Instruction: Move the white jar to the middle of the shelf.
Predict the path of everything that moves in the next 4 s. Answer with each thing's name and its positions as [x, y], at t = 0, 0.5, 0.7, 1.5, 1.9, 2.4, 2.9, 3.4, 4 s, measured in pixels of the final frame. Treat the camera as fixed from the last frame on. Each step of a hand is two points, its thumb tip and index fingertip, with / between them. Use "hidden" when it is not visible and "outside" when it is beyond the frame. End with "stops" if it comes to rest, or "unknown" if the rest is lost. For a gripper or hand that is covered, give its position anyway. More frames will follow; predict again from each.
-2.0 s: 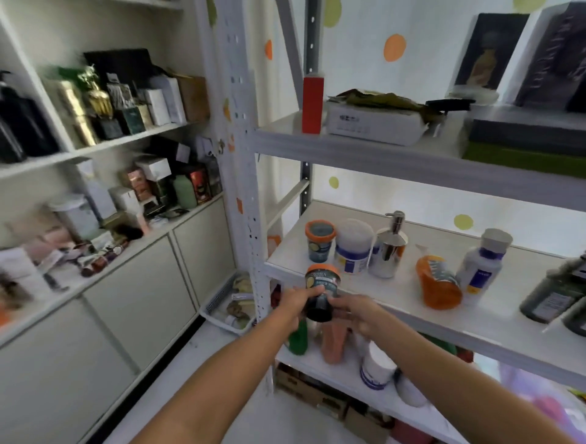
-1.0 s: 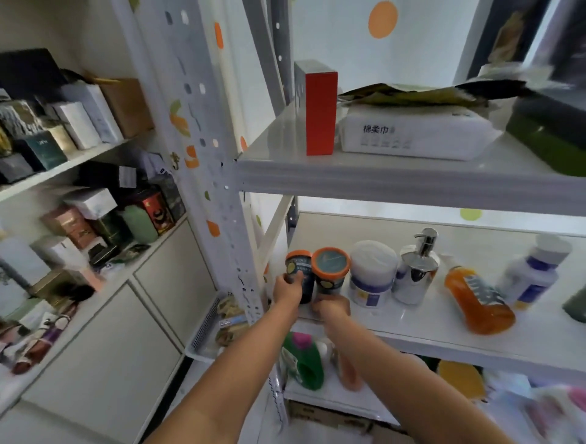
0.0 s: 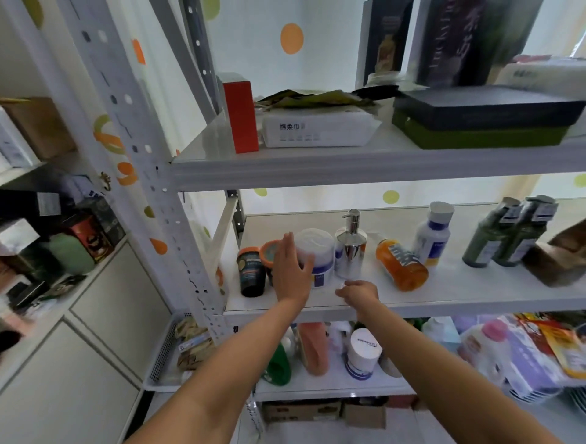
white jar with blue band: [317, 256] [315, 253] [314, 254] [315, 257] [318, 263] [348, 264] [430, 268] [490, 270] [471, 255]
left hand: [310, 250]/[288, 232] [311, 245]/[299, 269] [317, 246]/[306, 266] [314, 250]/[297, 267] [310, 253]/[293, 265] [349, 253]/[331, 263] [430, 260]/[406, 273] [489, 261]/[460, 272] [482, 252]/[447, 259]
right hand: [334, 293]/[343, 285] [351, 288]/[351, 269] [347, 289]/[345, 270] [339, 284]/[327, 261] [331, 295]/[332, 263] [352, 296]/[359, 261] [449, 310]/[436, 264] [509, 301]/[495, 272] [478, 289]/[476, 259]

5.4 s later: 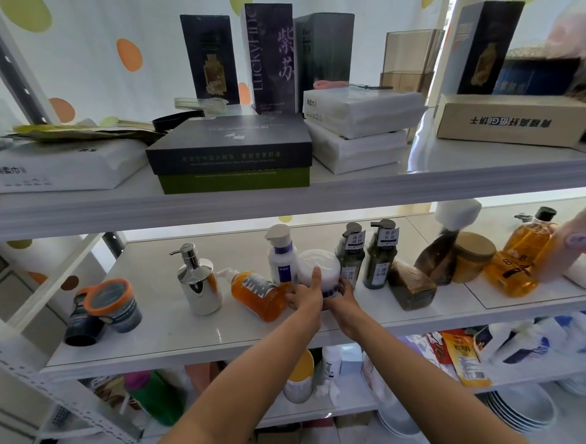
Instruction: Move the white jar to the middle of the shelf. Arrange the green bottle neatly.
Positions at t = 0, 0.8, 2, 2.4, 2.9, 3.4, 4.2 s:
white jar with blue band: [319, 272] [326, 285] hidden hidden hidden hidden hidden
left hand: [314, 268]/[292, 279] [409, 330]/[381, 270] outside outside outside outside outside
right hand: [313, 302]/[333, 276] [413, 346]/[413, 276] outside outside outside outside outside

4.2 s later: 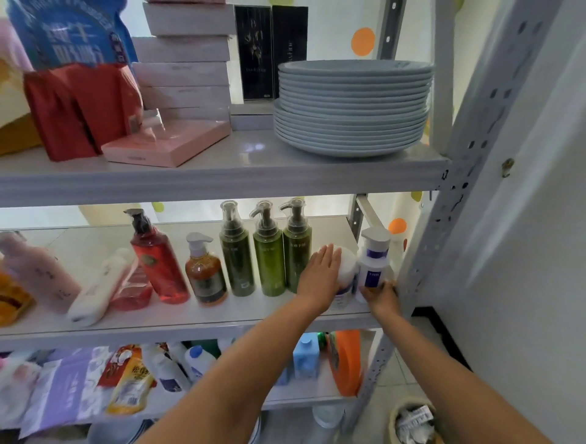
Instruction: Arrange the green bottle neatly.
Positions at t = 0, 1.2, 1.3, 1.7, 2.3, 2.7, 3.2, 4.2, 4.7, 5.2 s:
dark green pump bottle: [297, 249] [295, 253] [296, 251] [296, 255] [292, 257] [287, 257] stops
left hand: [343, 277]/[335, 241] [271, 229]/[244, 204] [271, 230]/[240, 202] [267, 247]/[255, 223] [267, 249]/[257, 228] [238, 232]/[230, 230] [231, 247]/[218, 223] [198, 277]/[180, 267] [207, 289]/[191, 290] [180, 301]/[169, 308]
right hand: [359, 285]/[372, 287] [278, 236]/[300, 209] [280, 238]/[297, 218] [280, 240]/[300, 220] [270, 236]/[298, 202] [246, 208]/[264, 186] [227, 223]/[223, 212] [193, 243]/[203, 219] [195, 244]/[200, 236] [140, 229]/[167, 210]

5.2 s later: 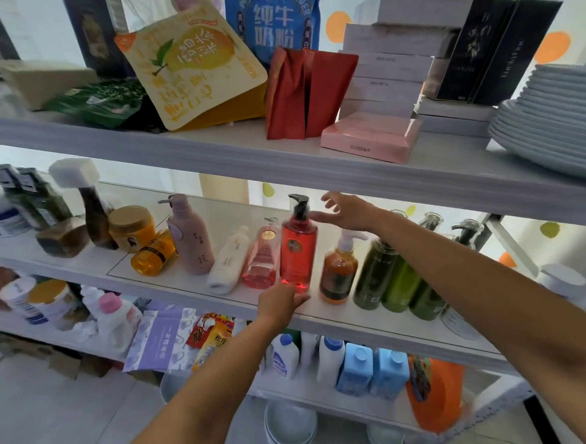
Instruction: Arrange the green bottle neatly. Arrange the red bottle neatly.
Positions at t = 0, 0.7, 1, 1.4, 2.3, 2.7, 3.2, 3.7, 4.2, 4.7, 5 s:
red pump bottle: [263, 257] [259, 253] [254, 262] [259, 260] [263, 265] [261, 258] [257, 248] [254, 249] [255, 248] stops
left hand: [310, 293]/[294, 296] [261, 282]/[268, 262] [240, 318]/[250, 298] [247, 318]/[258, 290] [251, 294]/[257, 289] [254, 312]/[258, 302] [246, 326]/[251, 308] [241, 297]/[254, 271] [245, 292]/[257, 271] [260, 260]/[248, 228] [260, 255]/[251, 236]
right hand: [307, 216]/[321, 201] [236, 213]/[233, 192] [249, 227]/[251, 210] [256, 242]/[263, 240] [257, 234]/[266, 226] [255, 219]/[260, 214] [247, 196]/[259, 188] [231, 215]/[240, 208] [254, 225]/[244, 207] [292, 224]/[295, 201] [304, 227]/[298, 209]

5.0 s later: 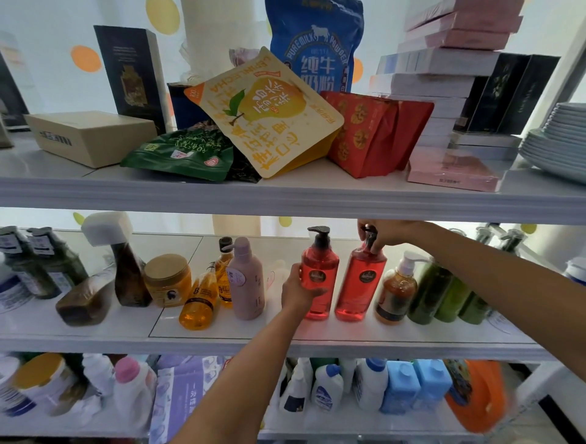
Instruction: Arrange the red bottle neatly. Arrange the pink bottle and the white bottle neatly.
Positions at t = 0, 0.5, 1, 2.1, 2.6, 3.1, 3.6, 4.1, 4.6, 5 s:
white pump bottle with pink sticker: [277, 286] [277, 286] [278, 289] [282, 302] [284, 298] [285, 288] [286, 286] [286, 285] [286, 293] [286, 293]
left hand: [326, 288]/[309, 270] [331, 290]/[312, 271] [284, 307]/[272, 296] [287, 316]/[278, 323] [290, 315]/[279, 320] [291, 318]/[275, 316] [287, 317]/[272, 316] [272, 315]/[270, 316] [251, 311]/[225, 308] [258, 307]/[245, 300]
right hand: [373, 254]/[364, 238] [368, 254]/[357, 241] [281, 239]/[284, 215] [271, 277]/[273, 263] [272, 270]/[275, 251] [270, 260]/[277, 232] [286, 265]/[283, 233] [294, 261]/[281, 234] [240, 266]/[231, 234] [247, 253]/[251, 241]

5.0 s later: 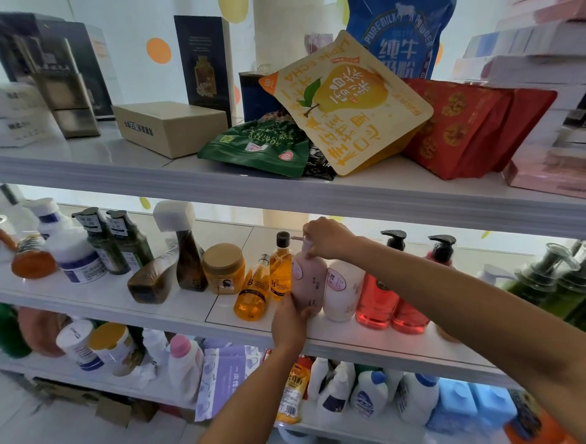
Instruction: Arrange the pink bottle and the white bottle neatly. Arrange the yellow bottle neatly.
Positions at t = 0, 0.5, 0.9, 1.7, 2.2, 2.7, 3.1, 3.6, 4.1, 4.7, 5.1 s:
yellow bottle with black cap: [254, 292] [259, 280] [260, 284] [257, 276] [257, 272] [261, 272] [255, 269] [251, 270] [252, 268] [249, 268] [245, 269]
yellow bottle with black cap: [281, 269] [281, 269] [281, 269] [281, 269] [281, 269] [277, 271] [281, 271] [278, 271] [275, 273] [272, 277] [269, 278]
left hand: [311, 306]/[298, 297] [269, 288]/[249, 287] [266, 288]/[242, 290] [250, 299]/[248, 286] [258, 297]/[246, 294] [242, 291]/[240, 297] [253, 274]/[242, 274] [251, 248]/[254, 228] [254, 248]/[253, 231] [253, 248]/[251, 232] [236, 272]/[232, 242]
right hand: [305, 251]/[310, 239] [254, 232]/[271, 212] [248, 228]/[267, 233] [253, 240]/[261, 230] [245, 242]/[251, 230] [251, 253]/[257, 227] [281, 253]/[286, 245] [279, 251]/[283, 244] [279, 255]/[283, 246] [279, 259]/[283, 250] [232, 247]/[251, 205]

